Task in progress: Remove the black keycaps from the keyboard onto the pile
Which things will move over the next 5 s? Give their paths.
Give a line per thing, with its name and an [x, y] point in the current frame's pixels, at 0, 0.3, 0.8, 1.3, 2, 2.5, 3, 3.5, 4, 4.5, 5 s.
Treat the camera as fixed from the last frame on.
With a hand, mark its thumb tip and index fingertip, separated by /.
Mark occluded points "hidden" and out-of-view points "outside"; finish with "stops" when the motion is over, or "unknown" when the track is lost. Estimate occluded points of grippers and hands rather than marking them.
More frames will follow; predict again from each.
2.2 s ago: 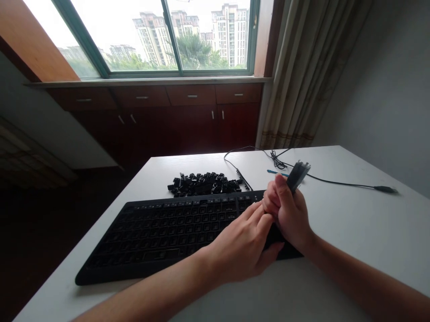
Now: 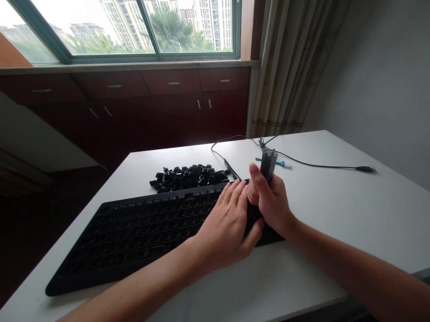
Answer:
dark keycap puller: [266, 174] [274, 173] [287, 168] [286, 161] [269, 169] [264, 174] [269, 180] [271, 185] [280, 174] [280, 169] [279, 169]
black keycap: hidden hidden [258, 205] [205, 173] hidden hidden hidden hidden hidden hidden hidden
left hand: [261, 223]/[257, 188] [261, 220]/[260, 188] [260, 214]/[261, 208] [216, 170]/[214, 169] [260, 222]/[255, 208] [254, 225]/[244, 187] [264, 228]/[255, 184] [259, 220]/[255, 188] [261, 221]/[251, 203] [254, 219]/[244, 224] [184, 190]/[202, 183]
right hand: [253, 166]/[261, 195] [261, 165]/[265, 197] [282, 153]/[279, 185] [276, 149]/[281, 171] [257, 159]/[264, 189] [248, 169]/[256, 198] [253, 174]/[259, 202] [248, 181]/[257, 202] [261, 172]/[267, 193] [263, 165]/[272, 188] [261, 165]/[271, 189]

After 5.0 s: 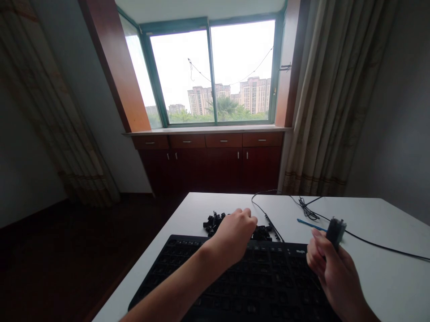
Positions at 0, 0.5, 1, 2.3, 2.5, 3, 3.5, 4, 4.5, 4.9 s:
dark keycap puller: [332, 240] [331, 238] [334, 236] [342, 256] [337, 248] [343, 235] [326, 237] [320, 242] [328, 255] [331, 248]
left hand: [237, 238]/[251, 234] [235, 231]/[246, 232] outside/[320, 298] [329, 317]/[328, 272] [327, 310]/[322, 268] [293, 258]/[295, 252] [292, 260]/[290, 254] [320, 321]/[310, 296] [317, 312]/[308, 257] [318, 307]/[317, 271]
right hand: [311, 230]/[325, 261] [312, 230]/[325, 259] [314, 224]/[328, 253] [317, 246]/[329, 281] [317, 239]/[328, 269] [325, 224]/[338, 248] [307, 229]/[322, 255] [304, 233]/[315, 262] [308, 250]/[320, 284] [315, 240]/[321, 274]

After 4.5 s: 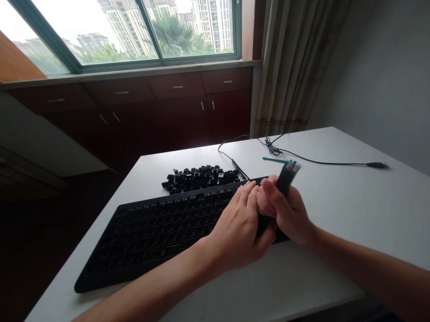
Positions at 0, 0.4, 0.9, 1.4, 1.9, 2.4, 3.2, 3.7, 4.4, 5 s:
dark keycap puller: [284, 182] [287, 175] [296, 160] [278, 170] [277, 173] [265, 184] [284, 174] [295, 161] [294, 158] [291, 159]
black keycap: hidden hidden hidden hidden hidden hidden hidden [262, 211] [216, 174] hidden
left hand: [271, 226]/[267, 187] [272, 222]/[274, 197] [274, 223]/[269, 206] [275, 225]/[270, 204] [272, 224]/[271, 193] [272, 224]/[271, 190] [270, 223]/[272, 194] [267, 216]/[264, 215] [222, 172]/[221, 170] [272, 218]/[274, 205]
right hand: [265, 182]/[274, 207] [272, 171]/[276, 199] [279, 153]/[289, 177] [264, 165]/[274, 191] [265, 172]/[272, 195] [249, 192]/[258, 207] [272, 173]/[274, 201] [286, 151]/[286, 178] [285, 147]/[286, 172] [283, 148]/[285, 172]

